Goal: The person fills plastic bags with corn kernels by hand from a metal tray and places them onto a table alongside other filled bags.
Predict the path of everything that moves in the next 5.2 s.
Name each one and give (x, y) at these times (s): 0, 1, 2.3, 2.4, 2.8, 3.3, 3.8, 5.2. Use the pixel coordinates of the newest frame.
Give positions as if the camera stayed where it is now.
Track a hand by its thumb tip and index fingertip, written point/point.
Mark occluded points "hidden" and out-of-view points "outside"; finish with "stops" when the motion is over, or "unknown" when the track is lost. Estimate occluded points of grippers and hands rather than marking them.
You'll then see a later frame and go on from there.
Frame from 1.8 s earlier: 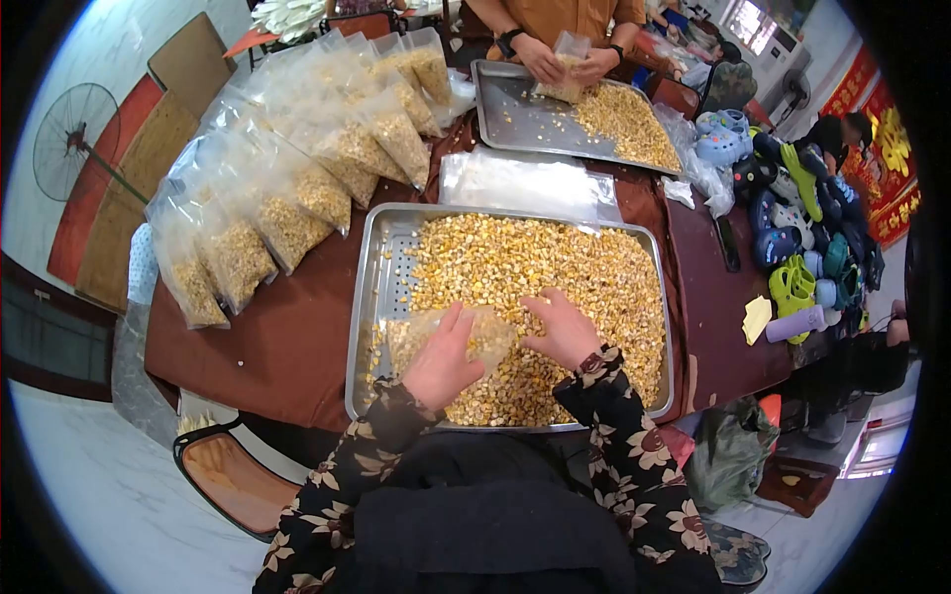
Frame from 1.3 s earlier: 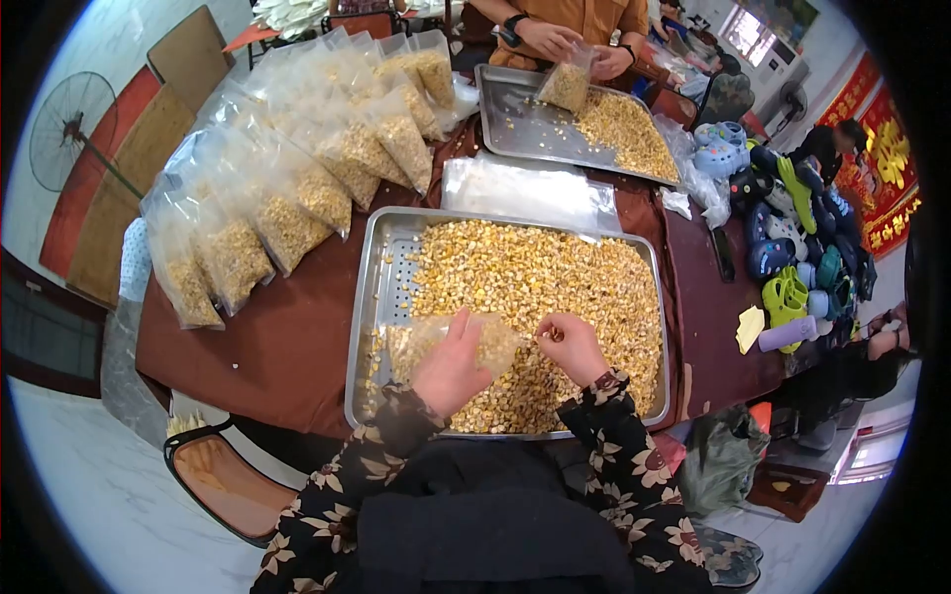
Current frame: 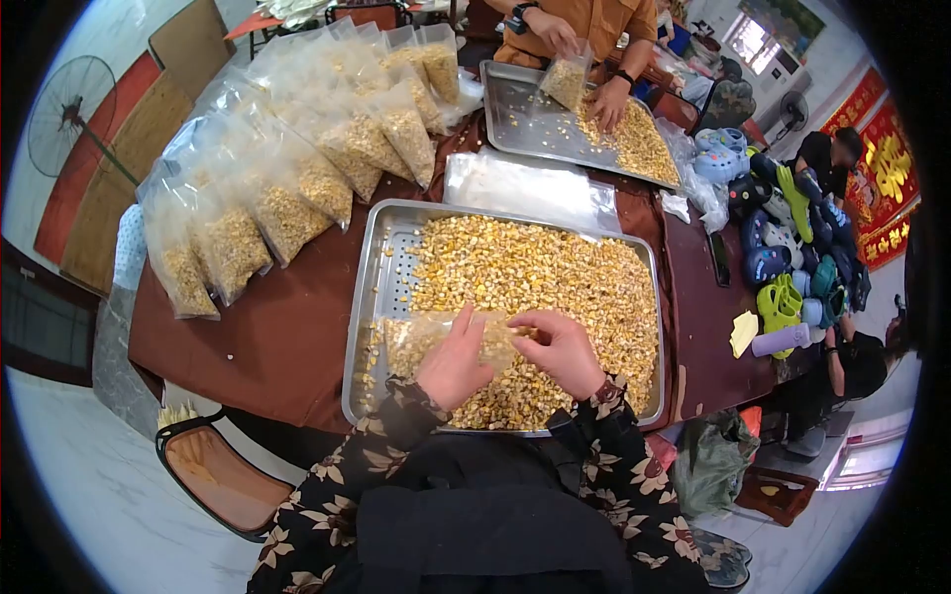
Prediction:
left hand: (488, 368)/(478, 319) (477, 353)/(474, 313) (470, 358)/(472, 322) (471, 357)/(474, 322) (477, 359)/(480, 320) stops
right hand: (517, 340)/(515, 324) (516, 353)/(514, 336) (521, 350)/(518, 339) (522, 343)/(521, 337) (497, 337)/(495, 327) (506, 362)/(507, 331) (529, 336)/(527, 330) (538, 337)/(536, 323)

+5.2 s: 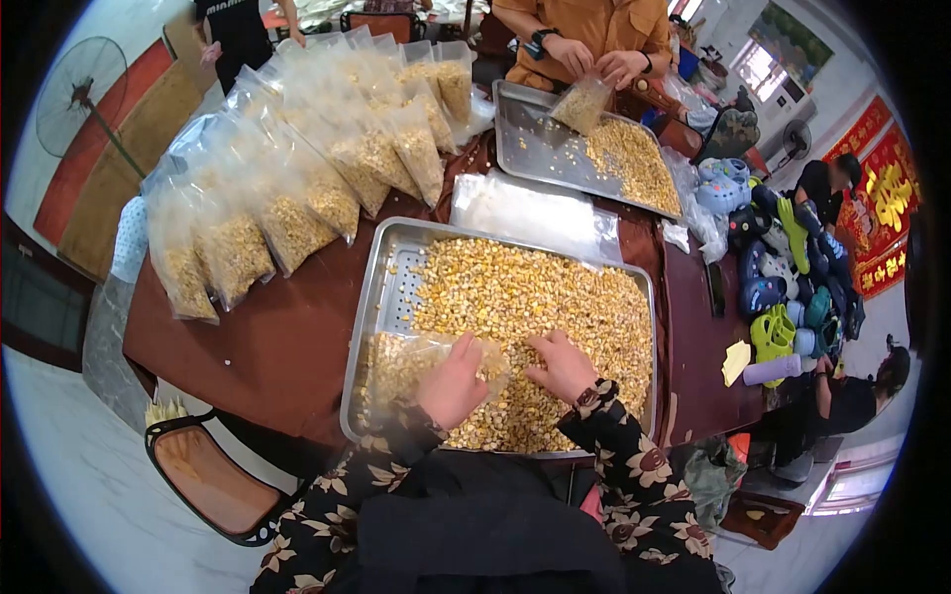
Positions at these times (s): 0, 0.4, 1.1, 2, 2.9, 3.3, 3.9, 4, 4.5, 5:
right hand: (537, 363)/(536, 349) (522, 365)/(523, 354) (519, 401)/(525, 366) (531, 406)/(536, 366) (514, 370)/(516, 352) (512, 388)/(513, 365) (508, 377)/(507, 358) (522, 380)/(523, 358) (531, 394)/(531, 376) (503, 376)/(503, 359)

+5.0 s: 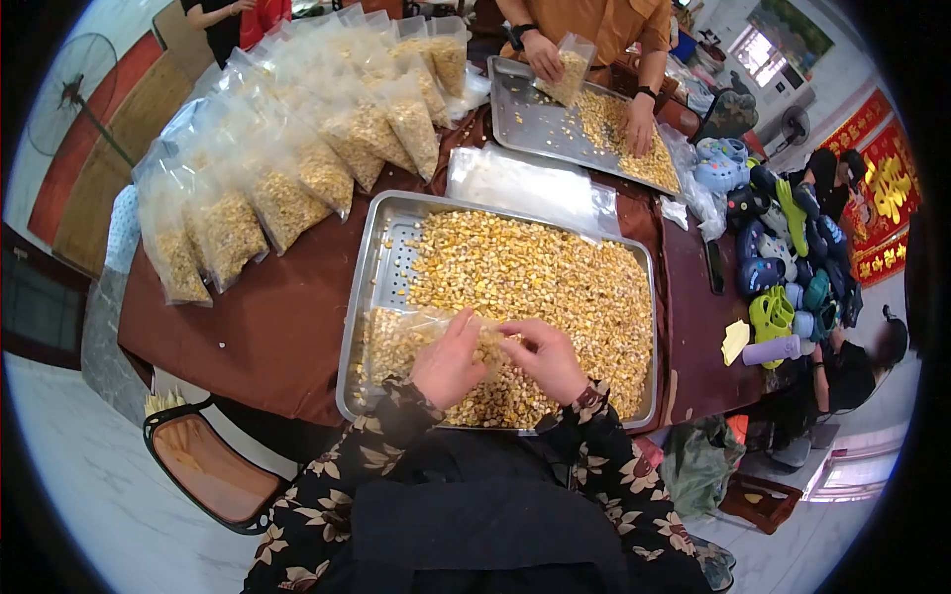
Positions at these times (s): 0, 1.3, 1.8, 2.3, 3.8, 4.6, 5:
right hand: (503, 349)/(502, 331) (524, 349)/(524, 327) (535, 376)/(540, 350) (501, 357)/(502, 341) (518, 358)/(522, 336) (513, 363)/(514, 352) (522, 353)/(527, 332)

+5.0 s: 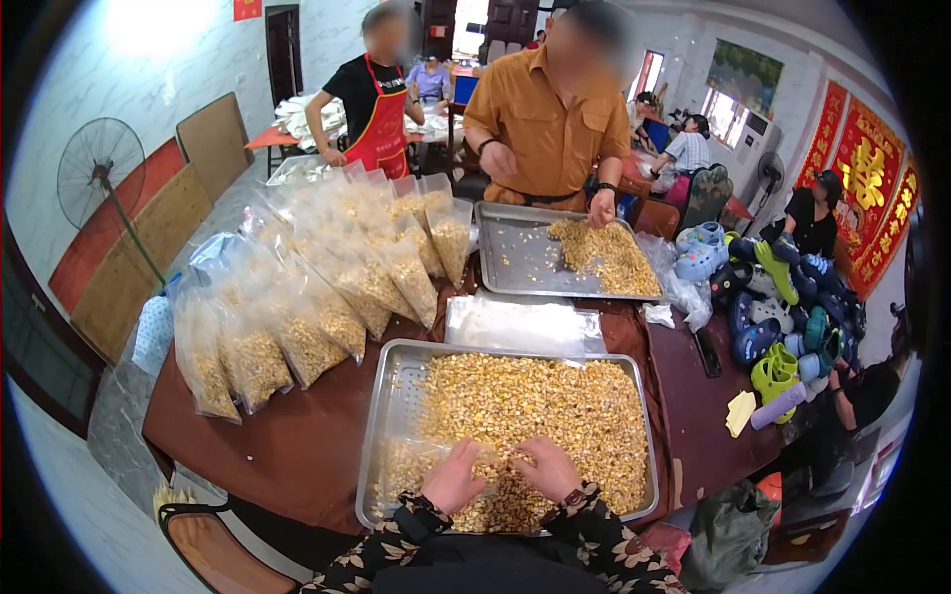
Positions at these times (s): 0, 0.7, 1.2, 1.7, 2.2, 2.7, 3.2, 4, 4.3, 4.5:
clear plastic bag of corn kernels: (423, 466) (425, 470) (423, 471) (426, 468) (426, 468) (422, 469) (424, 468) (451, 465) (423, 471) (422, 476)
left hand: (483, 482)/(477, 448) (481, 480)/(478, 448) (482, 480)/(477, 449) (485, 483)/(477, 448) (484, 483)/(476, 448) (483, 481)/(475, 448) (481, 482)/(474, 450) (424, 466)/(443, 432) (393, 465)/(415, 435) (390, 469)/(412, 442)
right hand: (514, 466)/(518, 449) (520, 477)/(520, 466) (494, 473)/(490, 456) (539, 469)/(545, 446) (515, 467)/(517, 458) (527, 484)/(534, 456) (522, 475)/(523, 469) (521, 476)/(519, 467) (536, 479)/(532, 473) (553, 483)/(551, 478)

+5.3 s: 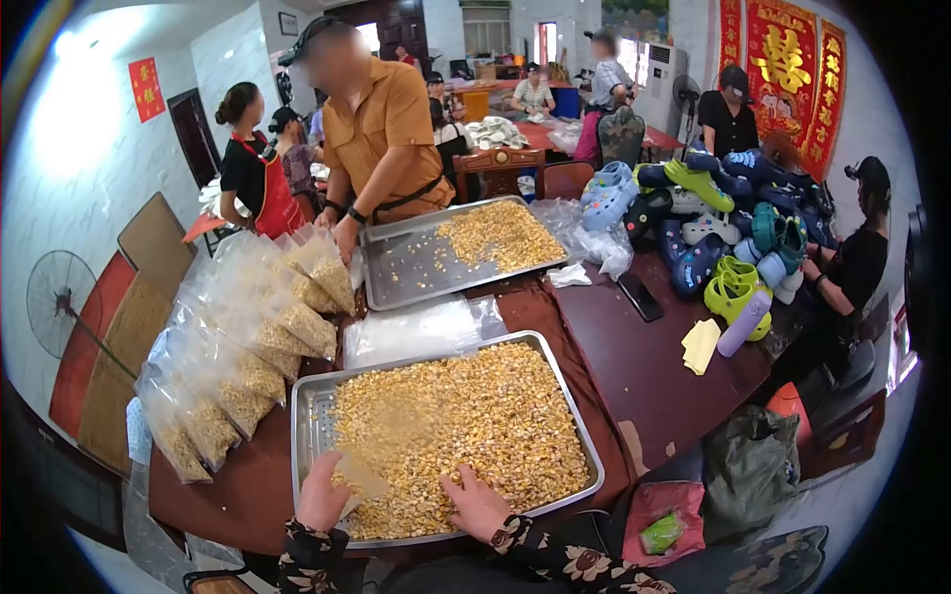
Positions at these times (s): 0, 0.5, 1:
clear plastic bag of corn kernels: (354, 481) (334, 481) (321, 483)
left hand: (344, 488)/(338, 456) (357, 490)/(358, 461) (369, 492)/(365, 462)
right hand: (453, 516)/(445, 479) (435, 477)/(435, 470) (368, 479)/(371, 470)

